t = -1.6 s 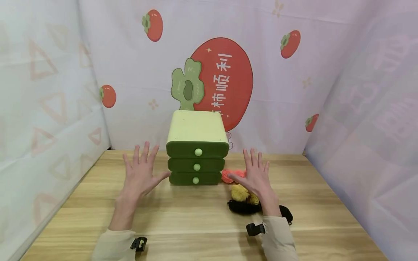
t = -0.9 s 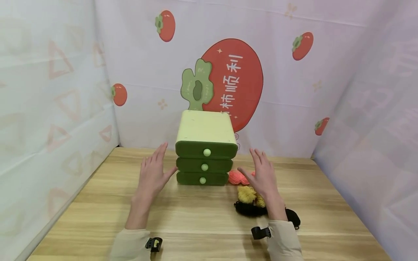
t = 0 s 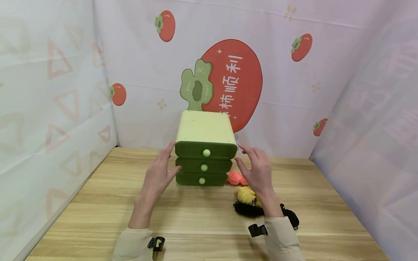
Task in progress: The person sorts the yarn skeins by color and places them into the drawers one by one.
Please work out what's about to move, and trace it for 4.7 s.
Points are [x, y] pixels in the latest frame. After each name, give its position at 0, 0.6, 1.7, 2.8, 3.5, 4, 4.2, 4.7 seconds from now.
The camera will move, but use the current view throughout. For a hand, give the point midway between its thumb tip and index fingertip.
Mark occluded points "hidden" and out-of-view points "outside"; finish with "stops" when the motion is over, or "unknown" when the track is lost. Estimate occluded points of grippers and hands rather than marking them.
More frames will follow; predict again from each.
dark green drawer with round knob: [206, 150] [206, 150] [206, 150] [206, 161] stops
right hand: [238, 153] [213, 156] [205, 155] [205, 167] [206, 168] [217, 165] [225, 162] [239, 156]

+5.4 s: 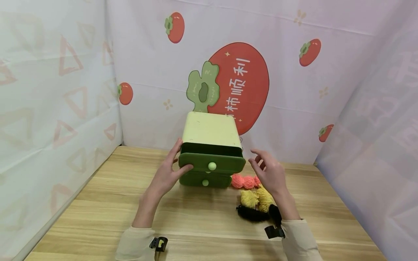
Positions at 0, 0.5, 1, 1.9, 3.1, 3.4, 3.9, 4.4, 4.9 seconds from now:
coral pink yarn skein: [243, 181] [243, 181] [243, 181] [242, 181] [242, 182] [243, 179] [249, 171] [255, 158] [254, 149]
right hand: [251, 157] [247, 162] [244, 169] [244, 181] [246, 183] [247, 181] [251, 172] [259, 161] [261, 153]

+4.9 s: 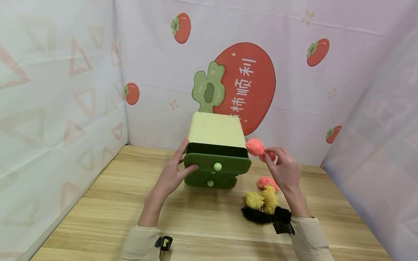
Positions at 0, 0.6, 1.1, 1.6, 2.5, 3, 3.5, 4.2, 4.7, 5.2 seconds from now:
coral pink yarn skein: [261, 150] [254, 146] [242, 147] [227, 147] [209, 147] [206, 150] [203, 152] stops
right hand: [267, 154] [259, 151] [246, 150] [231, 150] [212, 150] [212, 150] [221, 152] [238, 151] [249, 153] [255, 158]

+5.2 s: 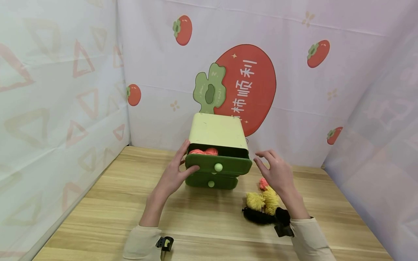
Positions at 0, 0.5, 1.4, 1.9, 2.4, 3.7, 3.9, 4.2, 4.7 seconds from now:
coral pink yarn skein: [265, 184] [265, 184] [265, 184] [268, 184] [268, 184] [270, 176] [270, 174] [267, 169] [265, 162]
right hand: [256, 158] [259, 165] [265, 180] [265, 185] [265, 185] [269, 173] [267, 170] [266, 167] [265, 160]

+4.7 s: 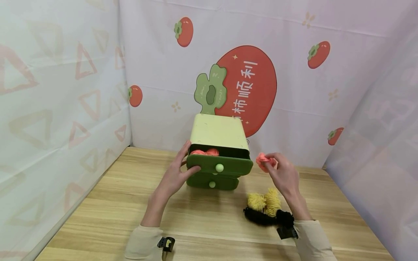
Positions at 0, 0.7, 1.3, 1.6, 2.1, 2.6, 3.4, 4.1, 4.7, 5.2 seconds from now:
coral pink yarn skein: [266, 162] [256, 149] [240, 149] [236, 151] [231, 154] stops
right hand: [266, 161] [256, 148] [239, 148] [235, 150] [234, 154] [240, 153] [236, 160] [221, 171] [217, 170] [216, 164]

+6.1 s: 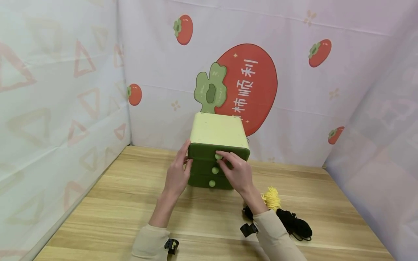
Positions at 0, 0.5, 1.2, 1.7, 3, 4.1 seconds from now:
dark green drawer with round knob: [215, 169] [215, 169] [215, 169] [215, 169] [217, 180] [215, 180]
left hand: [190, 151] [191, 153] [193, 156] [193, 157] [195, 162] [196, 162]
right hand: [217, 158] [216, 161] [214, 173] [214, 174] [215, 186] [241, 173]

